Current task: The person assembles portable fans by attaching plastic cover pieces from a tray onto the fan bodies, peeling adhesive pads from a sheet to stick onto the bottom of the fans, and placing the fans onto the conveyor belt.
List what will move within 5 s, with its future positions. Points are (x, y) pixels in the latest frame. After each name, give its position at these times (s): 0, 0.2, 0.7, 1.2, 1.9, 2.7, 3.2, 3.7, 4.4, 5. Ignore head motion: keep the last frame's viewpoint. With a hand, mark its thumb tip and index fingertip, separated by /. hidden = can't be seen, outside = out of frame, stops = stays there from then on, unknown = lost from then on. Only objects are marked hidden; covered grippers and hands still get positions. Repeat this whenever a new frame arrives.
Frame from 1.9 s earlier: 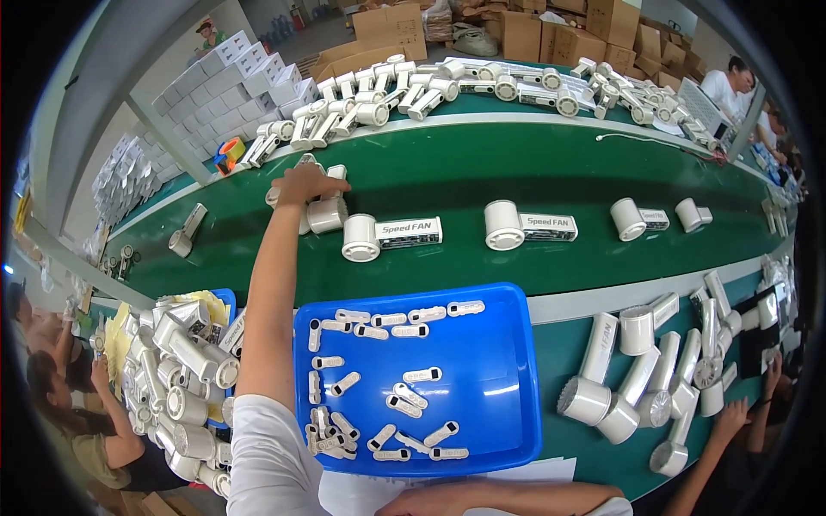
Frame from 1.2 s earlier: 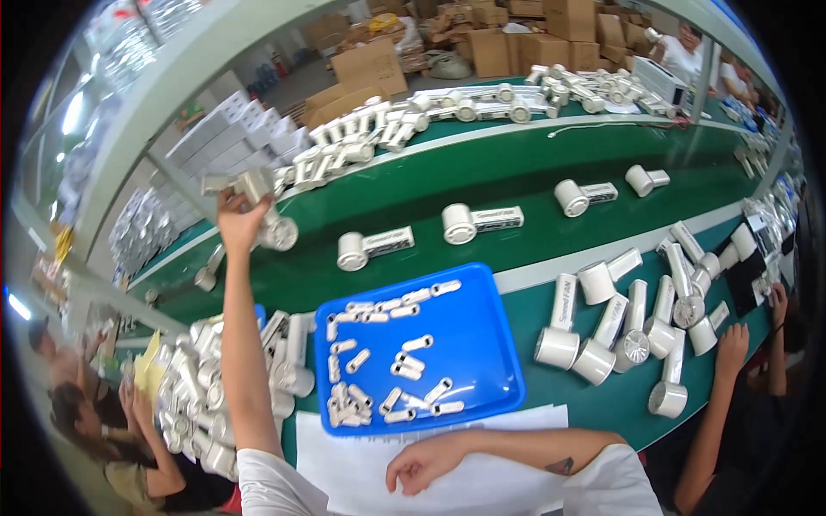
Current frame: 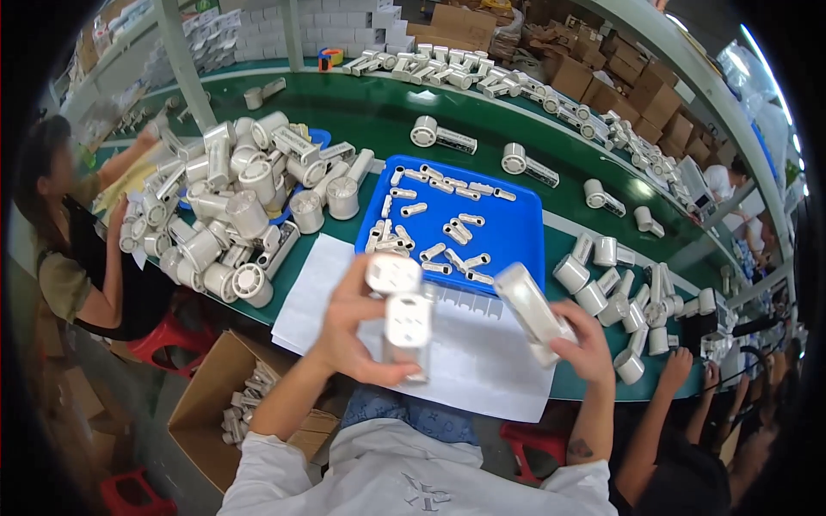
white portable fan: (408, 335) (352, 289) (331, 298) (329, 319) (326, 294) (455, 305) (467, 325) (469, 330) stops
white portable fan: (391, 276) (339, 225) (315, 281) (306, 275) (312, 281) stops
white portable fan: (534, 313) (553, 363) (536, 345) (550, 347) stops
gray adhesive pad: hidden hidden hidden hidden (500, 305) (524, 328) (479, 328) stops
left hand: (410, 368)/(417, 311) (359, 304)/(356, 255) (343, 301)/(344, 278) (339, 331)/(345, 308) (334, 330)/(341, 280) (470, 337)/(467, 281) (492, 339)/(476, 310) stops
right hand: (548, 343)/(545, 311) (576, 369)/(572, 355) (540, 337)/(539, 321) (502, 317)/(501, 302) (500, 314)/(499, 304) (530, 332)/(539, 316) (486, 335)/(504, 298) (479, 337)/(494, 300) stops

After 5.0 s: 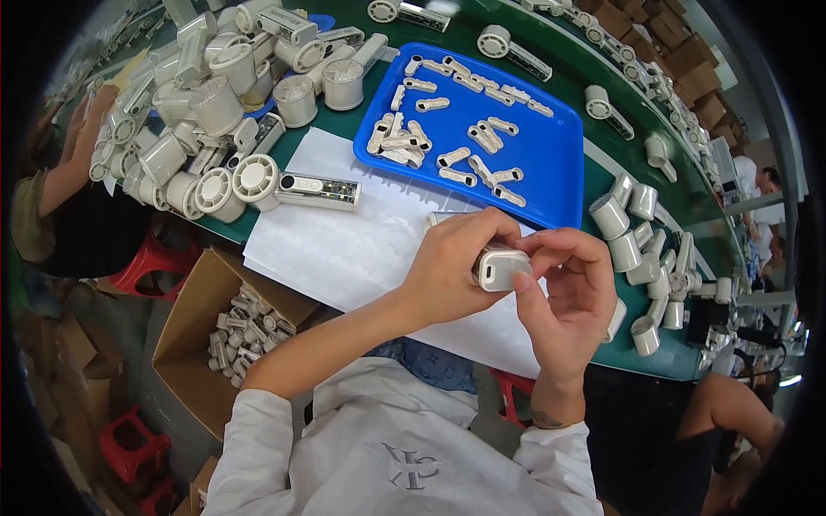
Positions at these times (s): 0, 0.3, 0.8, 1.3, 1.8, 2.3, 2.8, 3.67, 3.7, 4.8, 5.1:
white portable fan: (497, 267) (493, 258) (103, 140) (105, 82) (135, 65) (138, 72) hidden hidden hidden hidden hidden
white Speed FAN portable fan: (407, 13) (407, 13) (407, 13) (407, 13) (407, 13) (373, 2) (449, 26) (402, 128) (319, 216) (265, 307) (288, 325)
white Speed FAN portable fan: (511, 50) (511, 50) (511, 50) (511, 50) (511, 50) (511, 50) outside (271, 103) (211, 188) (259, 294) (294, 317)
gray adhesive pad: (508, 272) (505, 260) (85, 128) (100, 75) hidden hidden hidden hidden hidden hidden hidden
left hand: (521, 281)/(512, 244) (505, 269)/(513, 232) (112, 117)/(92, 91) (116, 78)/(105, 61) (133, 77)/(127, 64) (134, 85)/(131, 64) (93, 148)/(86, 120) (352, 391)/(309, 318) (385, 389)/(335, 301) (285, 305)/(273, 315) (310, 316)/(298, 326)
right hand: (511, 279)/(538, 238) (529, 249)/(517, 227) (561, 249)/(560, 231) (555, 230)/(553, 211) (535, 169)/(532, 153) (374, 32)/(384, 10) (478, 71)/(480, 51) (525, 147)/(500, 89) (499, 204)/(473, 124) (364, 331)/(334, 264) (578, 185)/(576, 152)

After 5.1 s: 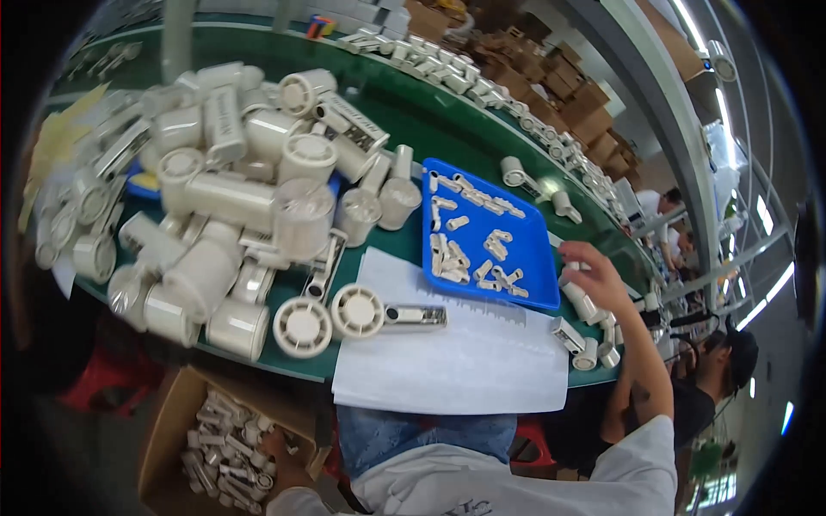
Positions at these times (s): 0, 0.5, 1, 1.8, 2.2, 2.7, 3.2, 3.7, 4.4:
white portable fan: (385, 313) (385, 313) (385, 313) (385, 313) (385, 313) (385, 313) (385, 313) (362, 299) (427, 354)
white Speed FAN portable fan: (520, 175) (514, 174) (552, 203) (548, 221) (607, 253) (608, 292) (611, 297) stops
white Speed FAN portable fan: (565, 206) (565, 206) (553, 199) (534, 200) (601, 233) (609, 281) hidden hidden hidden
left hand: (282, 422)/(269, 433) (289, 411)/(280, 412) (275, 401)/(267, 403) (275, 341)/(269, 340) (273, 390)/(268, 387) (308, 421)/(300, 410) (421, 408)/(419, 378) (391, 326)/(401, 295) (461, 366)/(448, 347)
right hand: (566, 275)/(560, 251) (535, 201)/(535, 178) (554, 223)/(551, 205) (546, 235)/(545, 222) (604, 271)/(609, 261) (601, 307)/(608, 310) (596, 301)/(599, 286) (548, 292)/(546, 281) (514, 331)/(507, 321)

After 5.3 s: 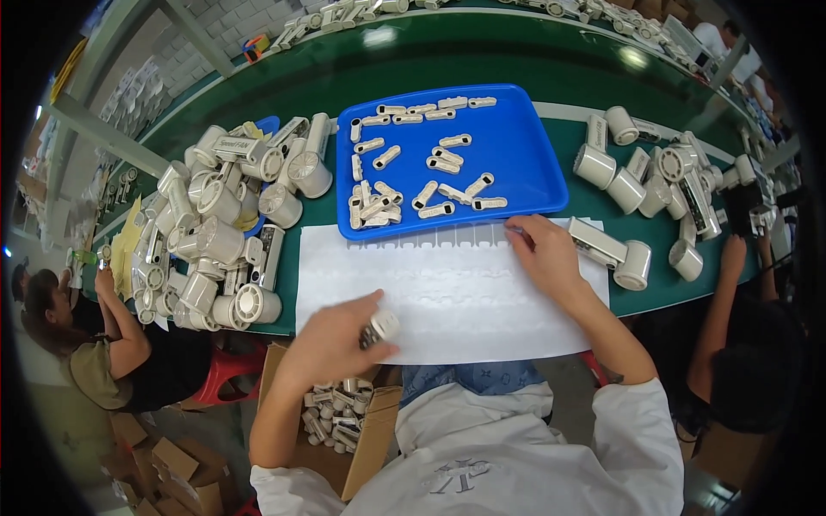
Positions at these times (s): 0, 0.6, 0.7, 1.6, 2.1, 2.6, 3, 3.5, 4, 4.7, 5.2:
white portable fan: (374, 333) (353, 284) (354, 288) (442, 285) (443, 285) (441, 284) (438, 285) (384, 242) (435, 77) (451, 58) (420, 58)
gray adhesive pad: (503, 232) (501, 238) (503, 246) (432, 292) (435, 291) (431, 290) (426, 291) (369, 231) (403, 98) hidden hidden
white sheet of adhesive pads: (449, 292) (448, 293) (431, 295) stops
left hand: (395, 354)/(381, 320) (382, 294)/(367, 250) (382, 297)/(368, 255) (474, 290)/(461, 265) (482, 291)/(462, 266) (482, 292)/(462, 267) (470, 288)/(458, 265) (428, 249)/(360, 188) (366, 241)/(340, 210) (379, 270)/(373, 258) (409, 269)/(404, 257)
right hand: (513, 235)/(512, 225) (515, 245)/(517, 238) (519, 247)/(523, 239) (466, 296)/(474, 240) (467, 297)/(472, 241) (464, 297)/(469, 243) (459, 293)/(463, 241) (449, 297)/(437, 216) (478, 79)/(444, 52) (459, 52)/(442, 55) (515, 164)/(522, 156)

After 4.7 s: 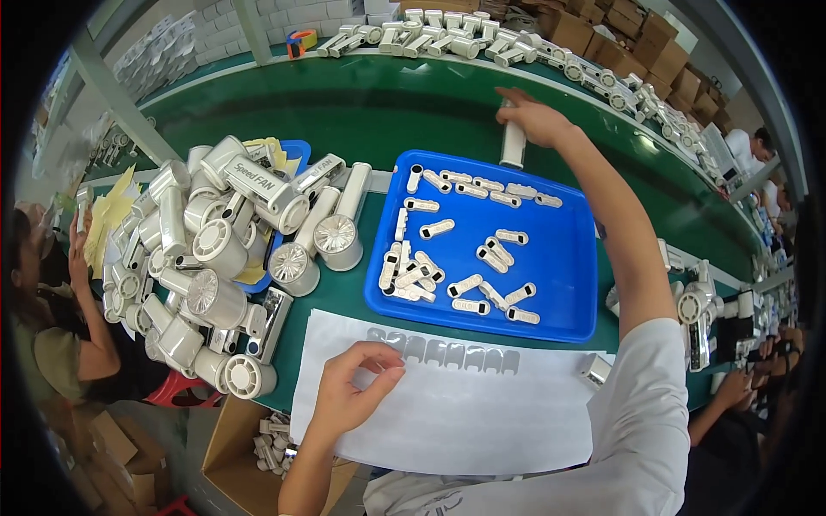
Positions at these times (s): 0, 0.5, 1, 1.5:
white portable fan: (596, 372) (596, 372) (562, 411) (436, 420)
left hand: (399, 370)/(395, 356) (434, 380)/(431, 366) (537, 445)/(553, 387) (455, 430)/(460, 407)
right hand: (521, 125)/(503, 122) (562, 289)/(568, 278) (548, 434)/(546, 378) (517, 352)/(514, 338)

